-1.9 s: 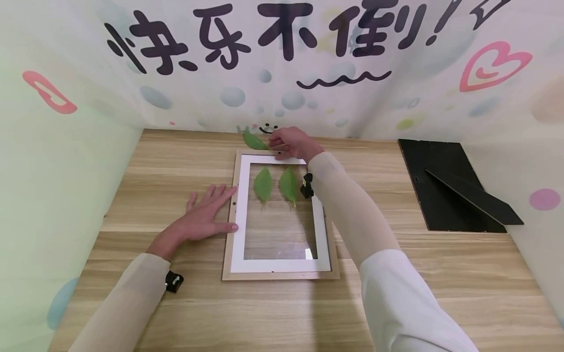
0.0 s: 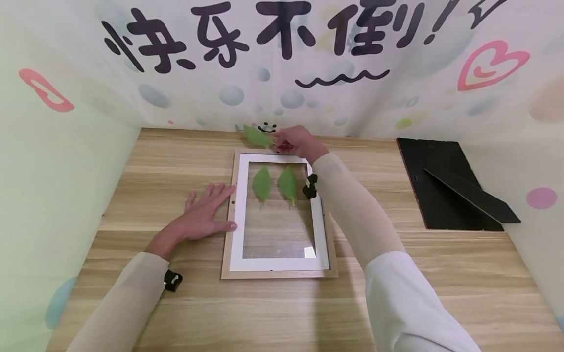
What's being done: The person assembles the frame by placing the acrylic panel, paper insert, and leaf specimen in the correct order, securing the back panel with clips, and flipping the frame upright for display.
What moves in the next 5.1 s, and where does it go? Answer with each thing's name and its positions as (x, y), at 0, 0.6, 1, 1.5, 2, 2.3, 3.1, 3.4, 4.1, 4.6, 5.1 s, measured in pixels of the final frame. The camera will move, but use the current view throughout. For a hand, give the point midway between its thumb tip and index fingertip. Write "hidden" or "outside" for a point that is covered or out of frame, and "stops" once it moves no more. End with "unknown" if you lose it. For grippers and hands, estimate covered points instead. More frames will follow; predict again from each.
green leaf: (257, 137) (265, 137) (273, 135) (281, 136) (281, 143) (282, 148) (281, 172) (281, 180) (280, 199) (281, 208) (280, 213)
right hand: (274, 140) (280, 143) (285, 146) (287, 156) (288, 165) (288, 170) (289, 192) (290, 199) (292, 219) (294, 226) (293, 229)

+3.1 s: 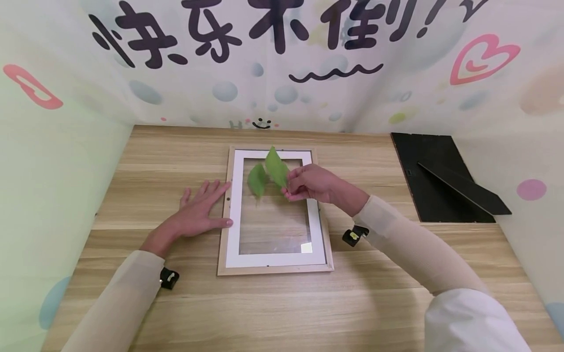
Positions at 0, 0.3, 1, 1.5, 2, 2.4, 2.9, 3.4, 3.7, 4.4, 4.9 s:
green leaf: (276, 167) (277, 176) (276, 194) (276, 203) (276, 209) (276, 212) (276, 214) (275, 216) stops
right hand: (285, 187) (286, 195) (288, 214) (290, 221) (289, 224) (290, 226) (289, 228) (286, 230) stops

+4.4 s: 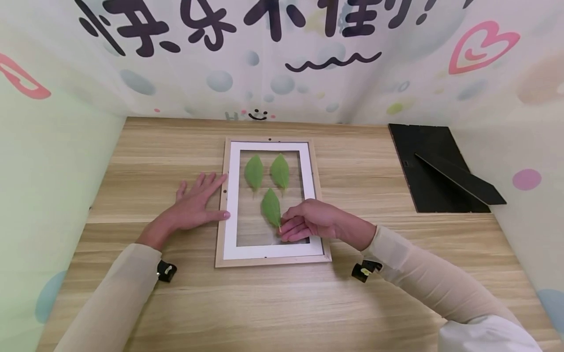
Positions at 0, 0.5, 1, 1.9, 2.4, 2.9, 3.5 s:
right hand: (281, 222) (280, 223) (279, 223) (305, 186) (332, 168) (363, 153) unknown

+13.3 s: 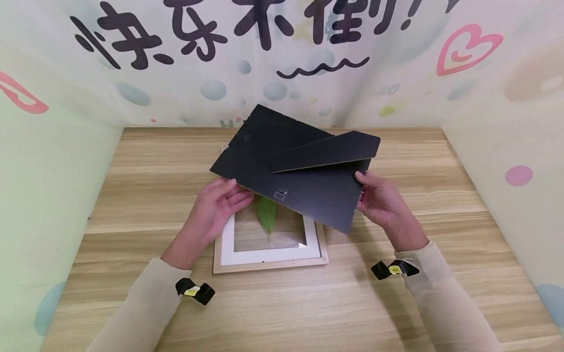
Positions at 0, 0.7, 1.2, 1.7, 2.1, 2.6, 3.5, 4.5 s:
black back panel with stand: (293, 167) (276, 168) (268, 169) (266, 171) (268, 177) (268, 187) (267, 192) hidden
left hand: (240, 178) (234, 171) (228, 172) (222, 167) stops
right hand: (353, 171) (333, 181) (328, 182) (337, 176) (338, 163) (318, 160) (313, 169) unknown

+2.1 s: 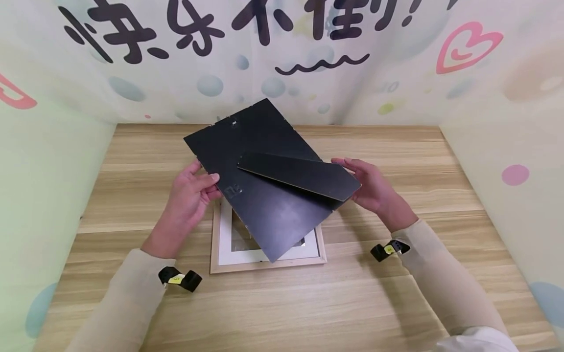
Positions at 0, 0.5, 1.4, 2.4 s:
black back panel with stand: (266, 175) (265, 186) (265, 191) hidden
right hand: (337, 161) (316, 158) (311, 167) unknown

